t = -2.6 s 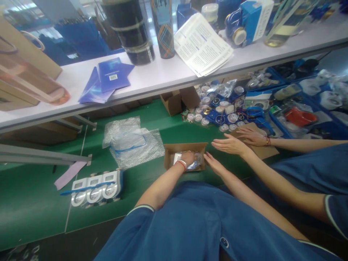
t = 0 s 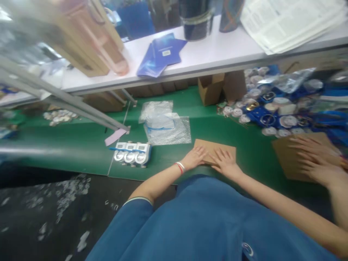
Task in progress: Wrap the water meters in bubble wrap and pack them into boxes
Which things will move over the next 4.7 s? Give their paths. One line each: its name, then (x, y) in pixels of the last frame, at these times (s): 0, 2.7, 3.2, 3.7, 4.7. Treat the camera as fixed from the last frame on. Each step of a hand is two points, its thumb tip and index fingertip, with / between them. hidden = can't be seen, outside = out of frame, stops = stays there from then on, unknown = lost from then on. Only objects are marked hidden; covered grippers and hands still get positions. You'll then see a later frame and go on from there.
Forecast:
brown cardboard box: (211, 88) hidden (200, 96) (206, 106) (222, 132)
clear bubble wrap bag: (161, 123) (161, 123) (161, 123) (159, 126) (168, 157)
left hand: (204, 162)/(209, 152) (159, 171)/(164, 164) (163, 148)/(166, 143) (160, 124)/(161, 122) (152, 157)/(152, 156)

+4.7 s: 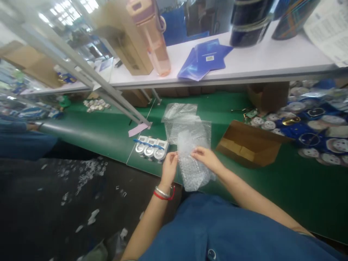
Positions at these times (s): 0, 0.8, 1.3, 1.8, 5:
brown cardboard box: (250, 144) (250, 144) (250, 144) (250, 144) (239, 143)
white and blue water meter: (160, 150) (160, 150) (162, 151) (164, 156) (246, 145)
clear bubble wrap bag: (192, 159) (131, 197) (99, 216) hidden (262, 148)
right hand: (191, 154)/(192, 155) (133, 198)/(135, 194) (150, 153)/(153, 152) (154, 169)/(163, 157) (254, 146)/(258, 145)

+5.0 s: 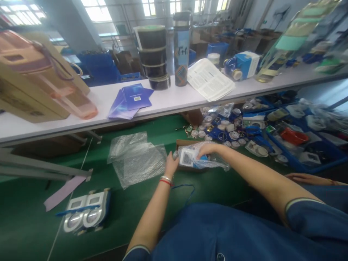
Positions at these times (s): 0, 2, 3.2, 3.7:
clear bubble wrap bag: (202, 157) (192, 160) hidden hidden
left hand: (178, 158)/(173, 152) (197, 172)/(198, 162) (185, 173)/(189, 164) (184, 169)/(188, 162)
right hand: (198, 158)/(200, 155) (205, 158)/(213, 150) (195, 170)/(190, 164) (195, 170)/(190, 163)

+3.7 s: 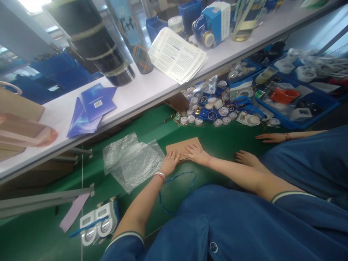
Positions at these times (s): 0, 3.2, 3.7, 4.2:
white and blue water meter: (105, 219) (120, 215) (151, 204) hidden
left hand: (179, 161)/(181, 153) (122, 221)/(124, 216) (142, 211)/(143, 203) (129, 188)/(131, 188)

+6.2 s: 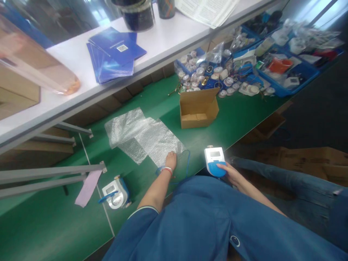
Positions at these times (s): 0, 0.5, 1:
white and blue water meter: (215, 161) (209, 154) (187, 162)
clear bubble wrap bag: (162, 144) (162, 149) (177, 174)
left hand: (175, 156)/(177, 156) (175, 147)/(175, 148) (178, 155)/(181, 153)
right hand: (218, 164)/(216, 159) (216, 157)/(209, 153) (194, 164)/(186, 162)

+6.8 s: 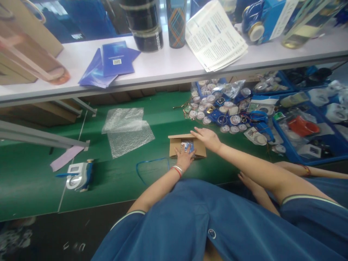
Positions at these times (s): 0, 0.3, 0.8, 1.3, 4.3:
white and blue water meter: (78, 176) (78, 176) (78, 176) (78, 176) (110, 174)
clear bubble wrap bag: (130, 138) (130, 138) (130, 138) (130, 138) (116, 152)
left hand: (193, 159)/(197, 150) (193, 160)/(197, 150) (182, 163)/(188, 156) (181, 157)/(185, 148) (113, 180)/(112, 172)
right hand: (200, 136)/(191, 131) (195, 142)/(190, 137) (194, 155)/(188, 148) (192, 157)/(187, 149) (141, 152)/(140, 150)

